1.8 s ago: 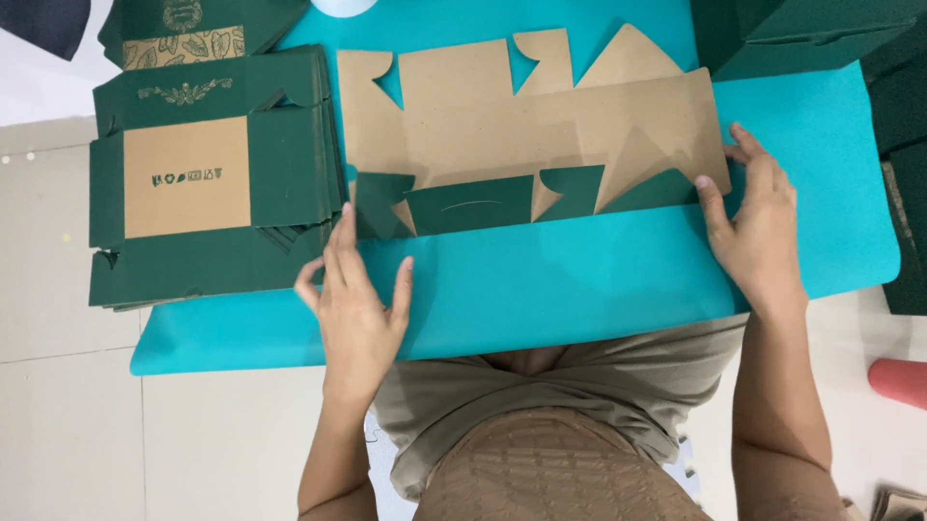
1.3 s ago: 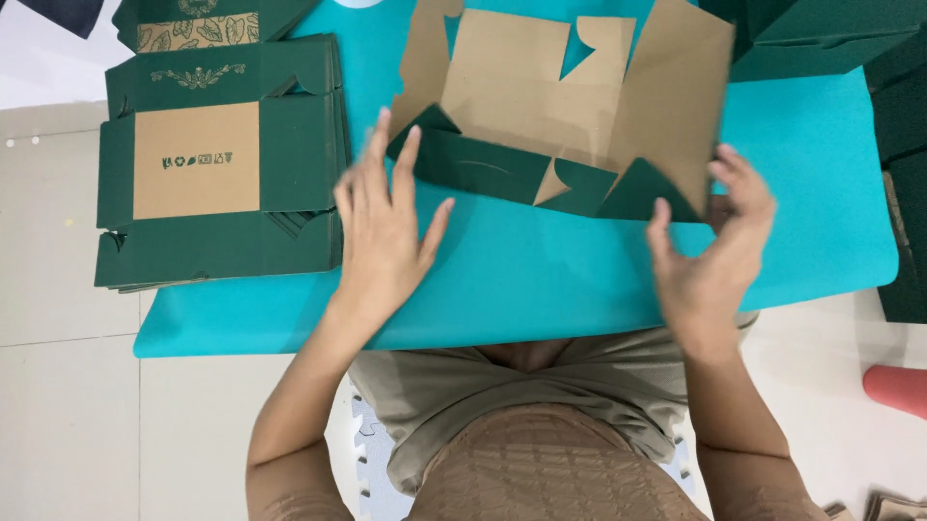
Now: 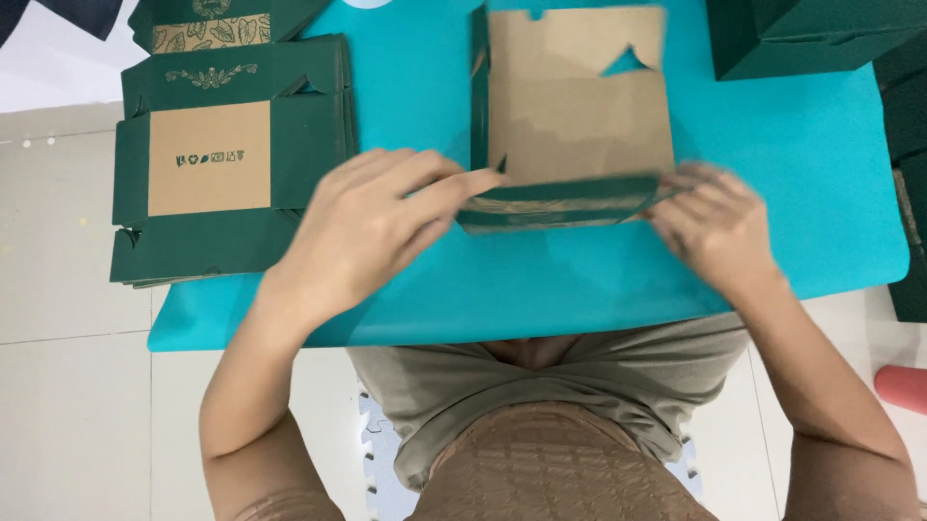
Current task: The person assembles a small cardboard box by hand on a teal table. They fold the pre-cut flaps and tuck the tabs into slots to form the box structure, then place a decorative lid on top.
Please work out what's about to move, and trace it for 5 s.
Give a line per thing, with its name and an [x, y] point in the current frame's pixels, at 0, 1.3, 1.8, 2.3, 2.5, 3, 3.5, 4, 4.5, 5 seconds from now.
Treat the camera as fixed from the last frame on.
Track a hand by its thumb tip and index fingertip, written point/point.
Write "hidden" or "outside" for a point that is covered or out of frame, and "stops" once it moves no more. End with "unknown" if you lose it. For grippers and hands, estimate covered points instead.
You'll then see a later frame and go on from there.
green and brown cardboard box with attached lid: [572, 123] [533, 114] [528, 113] [531, 111] [532, 113] [535, 113] [534, 113] [534, 105] [527, 103] [527, 105]
left hand: [458, 200]/[491, 176] [390, 179]/[387, 177] [404, 181]/[412, 163] [483, 226]/[457, 172] [485, 223]/[467, 169] [475, 222]/[446, 173] [445, 219]/[402, 174] [456, 183]/[454, 183] [443, 185]/[457, 172] [468, 197]/[463, 171]
right hand: [643, 210]/[662, 218] [487, 200]/[481, 176] [490, 197]/[477, 177] [495, 191]/[485, 162] [501, 190]/[489, 155] [504, 193]/[492, 160] [508, 197]/[494, 167] [530, 196]/[521, 159] [516, 177]/[514, 138] [521, 155]/[515, 125]

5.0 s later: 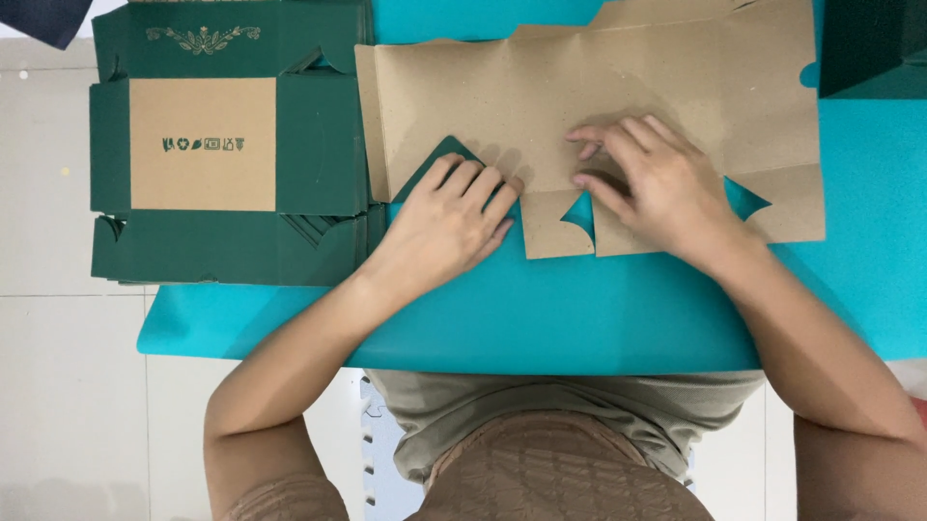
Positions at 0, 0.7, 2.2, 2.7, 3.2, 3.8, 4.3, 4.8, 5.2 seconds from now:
green and brown cardboard box with attached lid: [594, 119] [595, 118] [592, 129] [562, 126] [554, 132] [549, 130] [549, 128] [537, 124] [530, 127]
left hand: [508, 220]/[506, 190] [506, 182]/[525, 169] [497, 193]/[511, 176] [471, 199]/[475, 182] [538, 248]/[567, 193] [537, 247]/[562, 198] [570, 247]/[567, 202] [624, 243]/[636, 202] [623, 243]/[667, 200]
right hand: [578, 178]/[575, 142] [587, 214]/[563, 176] [601, 278]/[588, 198] [600, 227]/[570, 202] [607, 188]/[624, 117] [588, 255]/[574, 203] [639, 247]/[637, 200] [663, 251]/[676, 214] [723, 263]/[736, 205]

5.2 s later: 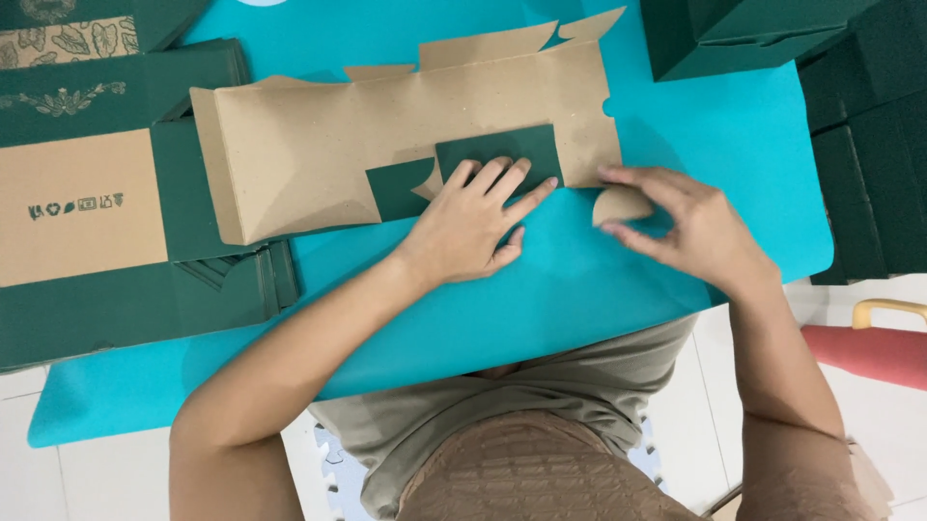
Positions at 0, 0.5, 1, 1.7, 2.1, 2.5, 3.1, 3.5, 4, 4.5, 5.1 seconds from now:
green and brown cardboard box with attached lid: [413, 140] [416, 139] [411, 141] [414, 141] [424, 139] stops
left hand: [521, 232]/[548, 186] [528, 231]/[551, 181] [519, 233]/[547, 186] [519, 235]/[543, 187] [470, 162]/[464, 125] [491, 191]/[489, 187] [489, 203]/[489, 187] [502, 198]/[497, 199] stops
right hand: [605, 232]/[602, 179] [591, 160]/[611, 100] [563, 231]/[560, 175] [605, 196]/[607, 176] [634, 164]/[637, 158] [647, 178]/[646, 173] [575, 164]/[593, 162] [584, 164]/[598, 170] [569, 169]/[572, 168] [567, 171]/[570, 174] [543, 188]/[548, 179]

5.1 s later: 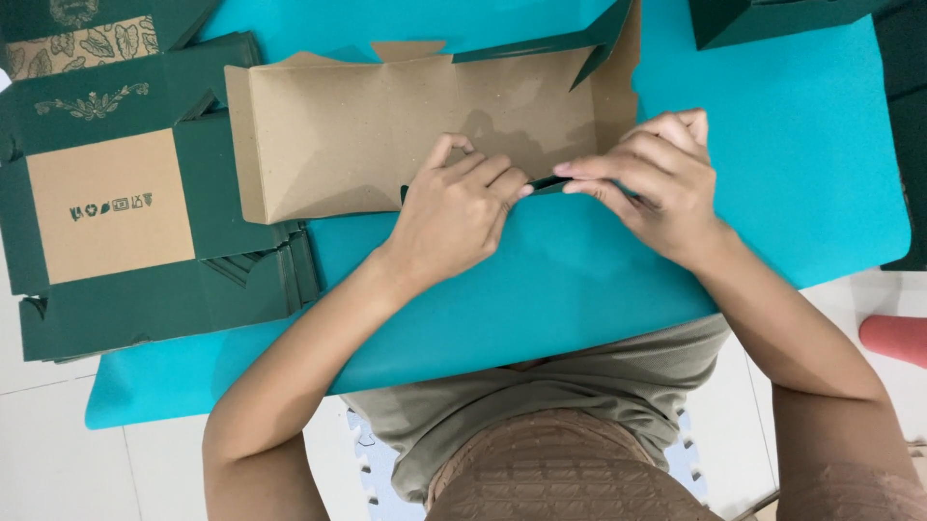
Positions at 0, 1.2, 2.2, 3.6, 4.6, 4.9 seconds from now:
green and brown cardboard box with attached lid: [442, 127] [434, 140] [396, 116] [462, 115] [405, 113] [402, 109]
left hand: [523, 185]/[519, 191] [435, 218]/[439, 216] [460, 202]/[457, 196] [484, 230]/[494, 195] [345, 139]/[332, 145] [478, 198]/[405, 179]
right hand: [567, 178]/[571, 168] [571, 168]/[574, 169] [512, 187]/[523, 187] [513, 177]/[511, 165] [518, 248]/[477, 212] [510, 258]/[467, 227]

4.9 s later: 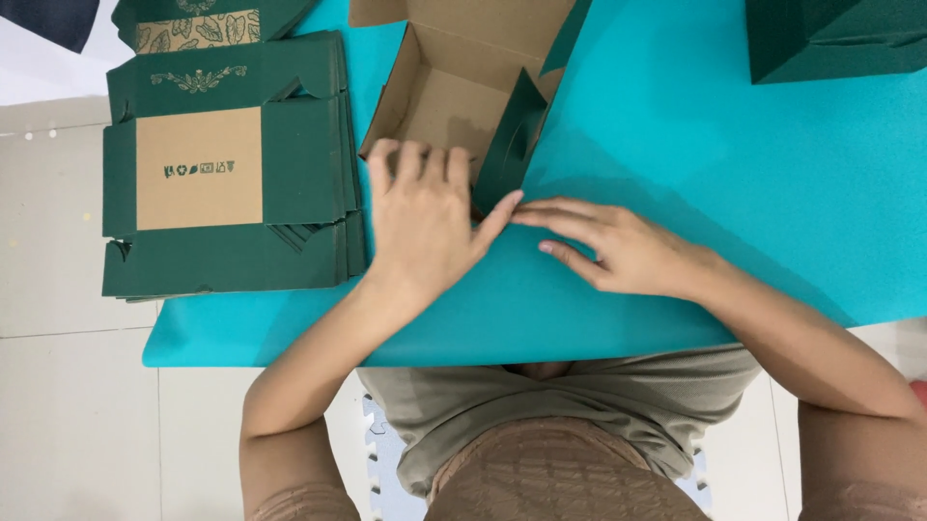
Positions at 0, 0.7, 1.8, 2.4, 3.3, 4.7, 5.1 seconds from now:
green and brown cardboard box with attached lid: [463, 104] [498, 114] [512, 119] [512, 118] [508, 130] [498, 134] [486, 129]
left hand: [522, 192]/[457, 169] [483, 199]/[485, 167] [473, 211]/[504, 196] [507, 172]/[497, 178] [445, 227]/[428, 199] [473, 221]/[498, 204] [498, 220]/[520, 195]
right hand: [545, 253]/[507, 219] [547, 183]/[549, 173] [581, 162]/[560, 155] [553, 175]/[543, 143] [548, 172]/[555, 164] [537, 195]/[548, 195] [537, 190]/[537, 197]

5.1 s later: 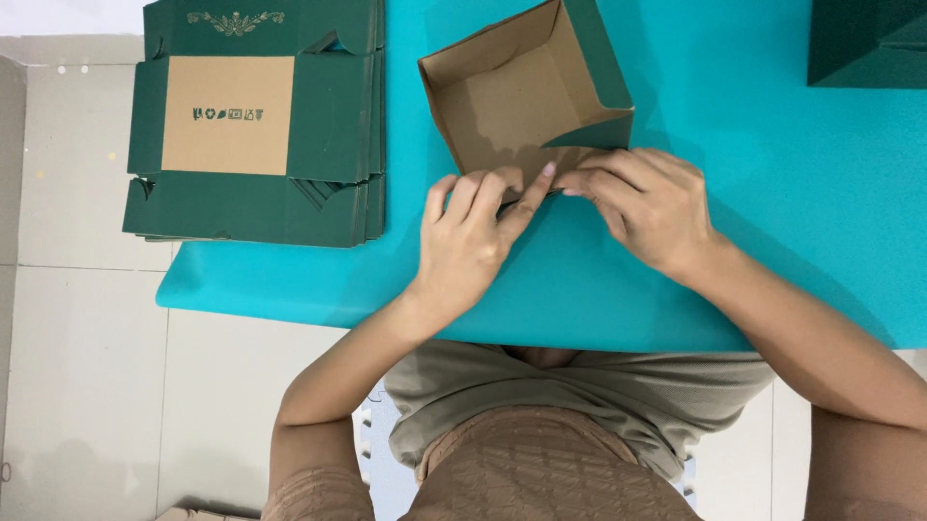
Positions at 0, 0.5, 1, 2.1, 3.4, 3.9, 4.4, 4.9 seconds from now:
green and brown cardboard box with attached lid: [524, 104] [554, 108] [569, 123] [561, 120] [546, 112] [555, 106] stops
left hand: [524, 200]/[549, 176] [461, 114]/[396, 67] [447, 68]/outside [427, 113]/[464, 75] [462, 172]/[474, 128] [481, 191]/[485, 126] [479, 167]/[485, 113] [478, 177]/[482, 116]
right hand: [568, 173]/[567, 180] [619, 129]/[645, 116] [629, 109]/[677, 73] [697, 98]/[668, 73] [654, 176]/[620, 116] [625, 169]/[604, 122] [615, 169]/[602, 118] [607, 181]/[591, 129]

